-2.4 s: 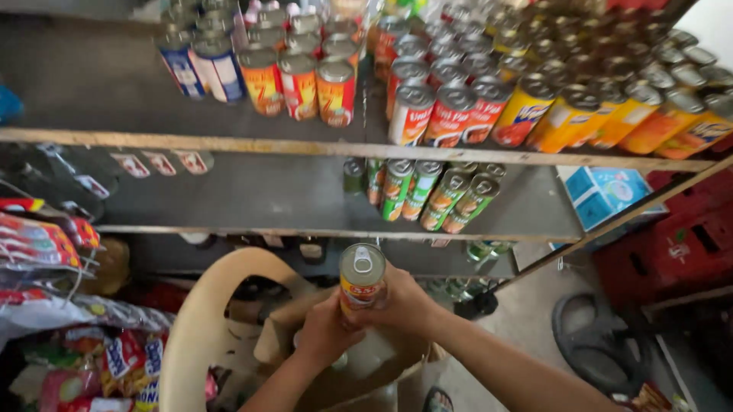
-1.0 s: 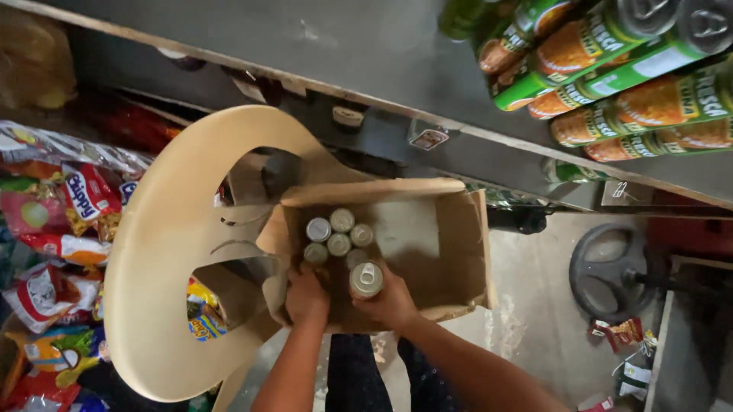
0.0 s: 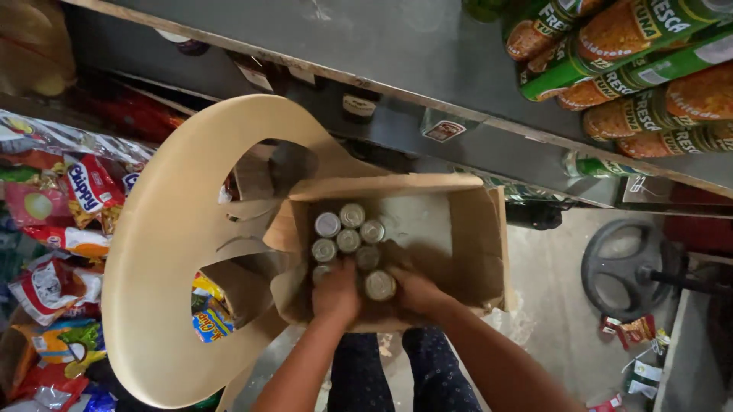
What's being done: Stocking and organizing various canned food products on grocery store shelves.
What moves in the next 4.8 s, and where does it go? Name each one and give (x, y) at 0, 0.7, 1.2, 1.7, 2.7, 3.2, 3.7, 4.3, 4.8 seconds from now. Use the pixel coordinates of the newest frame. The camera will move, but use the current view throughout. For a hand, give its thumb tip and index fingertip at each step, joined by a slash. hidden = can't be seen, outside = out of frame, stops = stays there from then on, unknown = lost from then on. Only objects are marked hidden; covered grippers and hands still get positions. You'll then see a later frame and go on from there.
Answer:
yellow 555 sardine can: (323, 275) (342, 295) stops
left hand: (345, 281)/(343, 268) (392, 276)/(388, 265) (524, 250)/(522, 233) unknown
right hand: (386, 307)/(380, 275) (392, 264)/(386, 258) (524, 248)/(504, 244) unknown

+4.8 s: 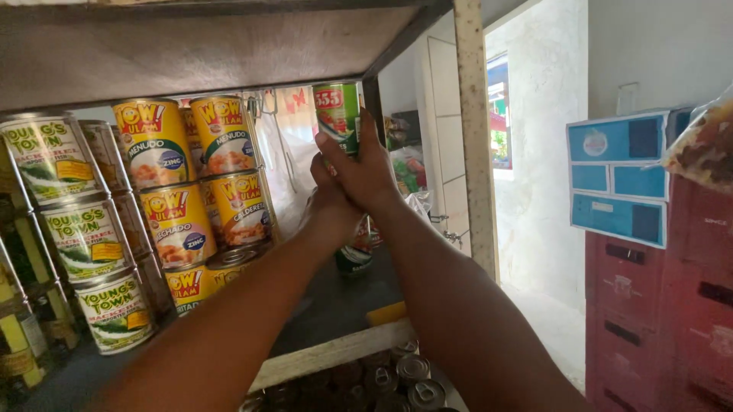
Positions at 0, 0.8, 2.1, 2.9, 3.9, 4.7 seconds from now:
green 555 sardine can: (337, 114) (352, 96) outside outside outside outside
green 555 sardine can: (333, 169) (344, 181) outside outside hidden outside
green 555 sardine can: (353, 250) (358, 239) outside outside outside outside
left hand: (371, 202)/(320, 156) (379, 250)/(334, 205) outside outside outside outside
right hand: (321, 138)/(352, 106) (324, 128)/(345, 105) outside outside outside outside

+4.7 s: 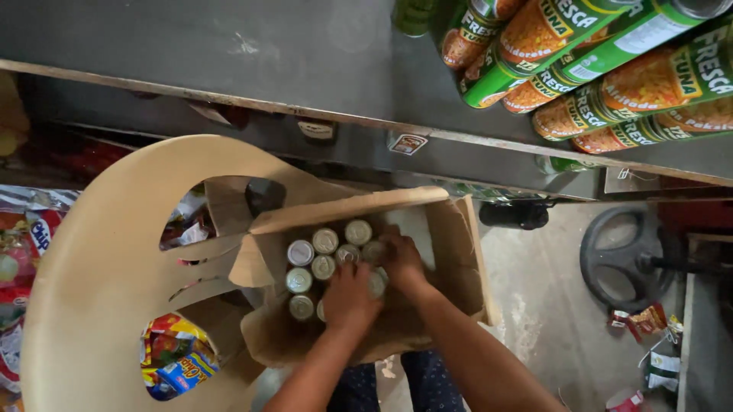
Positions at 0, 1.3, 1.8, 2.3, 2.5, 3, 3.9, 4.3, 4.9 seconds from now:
right hand: (382, 255)/(384, 236) (370, 317)/(375, 314) outside unknown

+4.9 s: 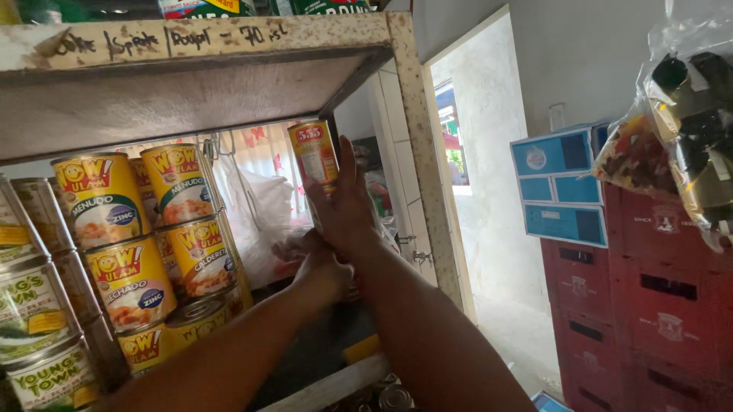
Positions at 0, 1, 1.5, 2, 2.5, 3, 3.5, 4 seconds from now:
yellow 555 sardine can: (314, 153) (308, 130) (177, 169) outside outside outside outside outside
yellow 555 sardine can: (322, 206) (317, 224) (151, 398) hidden outside outside outside outside
yellow 555 sardine can: (347, 280) (332, 302) outside hidden outside outside outside hidden
left hand: (351, 269)/(338, 247) (353, 288)/(284, 240) outside unknown
right hand: (307, 182)/(350, 138) (280, 178)/(307, 141) unknown

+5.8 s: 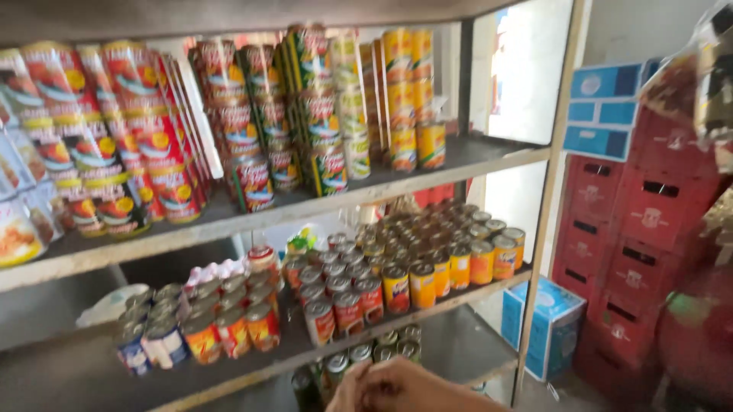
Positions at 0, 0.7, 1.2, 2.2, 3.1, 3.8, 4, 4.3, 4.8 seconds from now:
yellow Wow Ulam menudo can: (397, 55) (397, 55) (397, 55) (441, 51) (524, 24) (387, 296) (376, 363) outside outside
yellow Wow Ulam mechado can: (401, 104) (401, 104) (401, 104) (421, 104) (481, 89) (385, 360) outside outside outside
yellow Wow Ulam afritada can: (403, 149) (403, 149) (403, 149) hidden (467, 131) (384, 399) outside outside outside
right hand: (373, 394)/(364, 395) (446, 113)/(448, 88) (417, 95)/(435, 69) (431, 81)/(456, 50) (501, 58)/(512, 31) (386, 360)/(374, 325) outside/(366, 389) outside outside

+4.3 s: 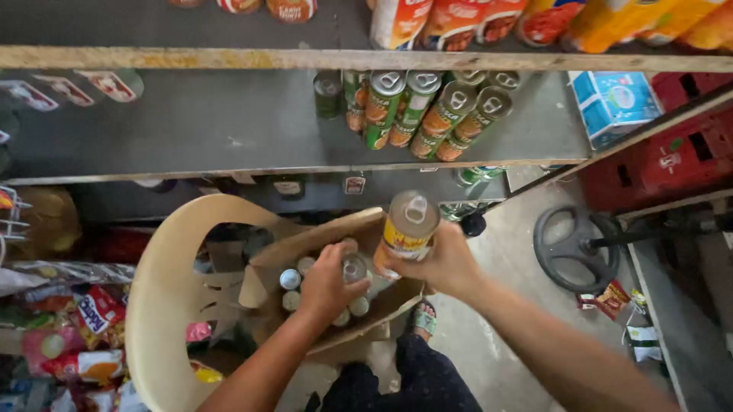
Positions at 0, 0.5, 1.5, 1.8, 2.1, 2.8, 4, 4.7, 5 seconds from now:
yellow Wow Ulam menudo can: (410, 227) (399, 243) (369, 256) (354, 263) (371, 282) hidden hidden hidden hidden
yellow Wow Ulam mechado can: (389, 261) (387, 261) (383, 271) (382, 274) (380, 257) hidden hidden hidden hidden
yellow Wow Ulam afritada can: (354, 269) (363, 247) hidden hidden hidden hidden hidden hidden hidden
left hand: (369, 281)/(351, 246) (373, 250)/(359, 230) (378, 259)/(364, 241) (365, 269)/(347, 254) (379, 293)/(369, 271) (368, 268)/(371, 272) unknown
right hand: (389, 268)/(394, 236) (381, 258)/(398, 236) (371, 270)/(376, 247) (381, 281)/(387, 268) (378, 264)/(378, 251) (374, 269)/(372, 267) unknown

